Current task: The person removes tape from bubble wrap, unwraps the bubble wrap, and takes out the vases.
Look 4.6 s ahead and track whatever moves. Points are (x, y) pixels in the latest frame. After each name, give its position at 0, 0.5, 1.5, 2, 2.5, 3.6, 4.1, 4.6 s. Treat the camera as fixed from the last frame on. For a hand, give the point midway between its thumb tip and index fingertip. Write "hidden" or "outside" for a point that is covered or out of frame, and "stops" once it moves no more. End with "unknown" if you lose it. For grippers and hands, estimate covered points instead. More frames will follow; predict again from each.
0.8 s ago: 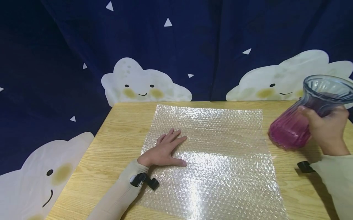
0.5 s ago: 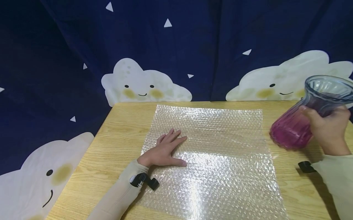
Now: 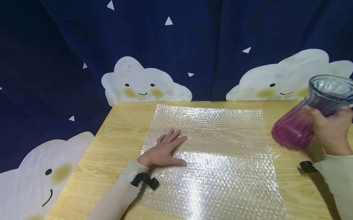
right hand: (315, 98) (311, 99) (311, 100) (311, 100) (312, 99) (302, 109) (310, 115) (313, 121)

